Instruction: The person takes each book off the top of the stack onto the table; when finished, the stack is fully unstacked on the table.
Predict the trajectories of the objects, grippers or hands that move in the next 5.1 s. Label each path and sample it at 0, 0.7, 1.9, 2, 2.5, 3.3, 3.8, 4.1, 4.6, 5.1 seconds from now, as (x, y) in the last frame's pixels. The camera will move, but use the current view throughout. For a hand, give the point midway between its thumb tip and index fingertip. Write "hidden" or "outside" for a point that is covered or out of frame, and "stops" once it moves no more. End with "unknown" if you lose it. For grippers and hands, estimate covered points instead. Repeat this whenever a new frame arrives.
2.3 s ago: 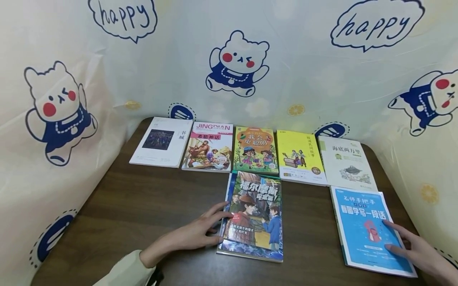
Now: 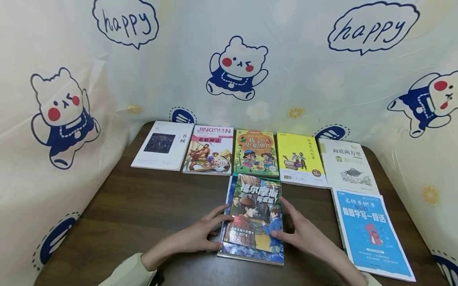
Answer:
Sherlock Holmes cartoon book: (254, 214) (255, 215) (265, 221) (266, 222) (276, 227) (300, 225) (324, 215) (333, 216) (320, 218) (316, 220)
right hand: (269, 213) (262, 221) (276, 224) (277, 225) (286, 230) (316, 223) (342, 220) (348, 221) (330, 225) (324, 233)

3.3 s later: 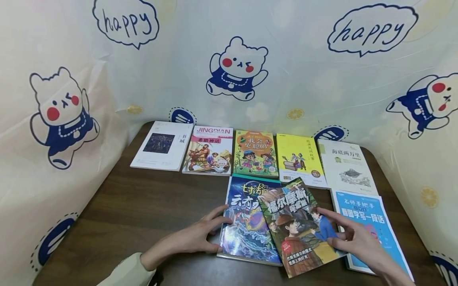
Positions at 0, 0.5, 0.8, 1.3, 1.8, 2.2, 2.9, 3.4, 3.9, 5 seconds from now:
Sherlock Holmes cartoon book: (300, 226) (323, 216) (332, 217) (319, 219) (315, 221) (311, 219) stops
right hand: (316, 224) (342, 220) (347, 222) (330, 226) (323, 234) (320, 232) (322, 231) (306, 221) (284, 219) (267, 229)

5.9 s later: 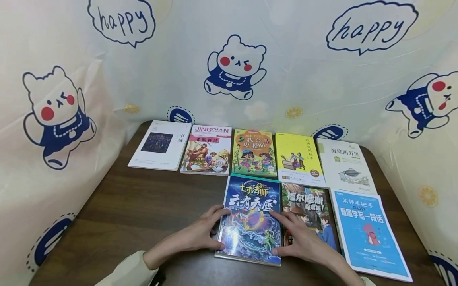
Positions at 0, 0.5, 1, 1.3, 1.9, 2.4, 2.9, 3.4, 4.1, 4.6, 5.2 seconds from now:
dark blue fantasy book: (251, 218) (249, 217) (248, 217) (249, 217) (242, 215) (226, 209) (208, 198) (194, 195) (189, 203) (189, 206) (191, 209)
left hand: (223, 230) (222, 229) (223, 225) (226, 226) (220, 221) (205, 217) (188, 208) (172, 205) (165, 211) (165, 213) (166, 216)

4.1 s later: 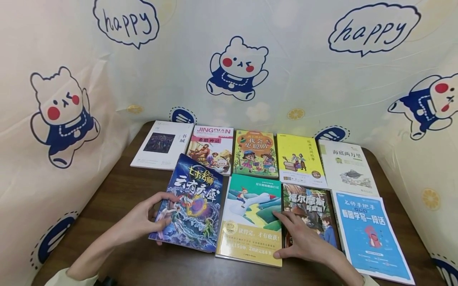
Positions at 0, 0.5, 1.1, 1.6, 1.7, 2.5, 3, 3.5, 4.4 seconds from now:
left hand: (167, 210) (167, 212) (168, 216) (168, 217) (168, 218) (170, 222) (170, 222) (182, 210) (223, 226)

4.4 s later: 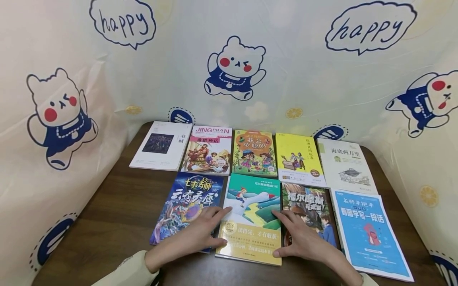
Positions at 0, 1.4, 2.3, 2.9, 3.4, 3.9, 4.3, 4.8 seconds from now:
green and yellow book: (251, 218) (250, 216) (239, 211) (235, 209) (224, 197) (204, 184) (189, 177) (160, 172)
left hand: (222, 225) (225, 224) (217, 218) (214, 216) (201, 207) (179, 198) (165, 193) (134, 186)

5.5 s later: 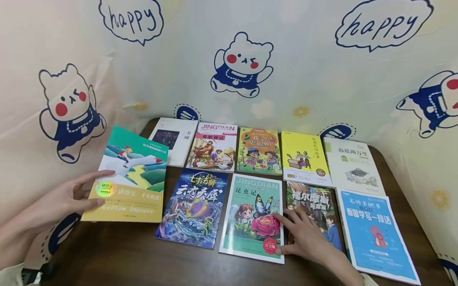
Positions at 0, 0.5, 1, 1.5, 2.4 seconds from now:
green and yellow book: (130, 175) (124, 188) (130, 197) (136, 204) (139, 205)
left hand: (102, 184) (96, 197) (101, 205) (106, 213) (113, 216)

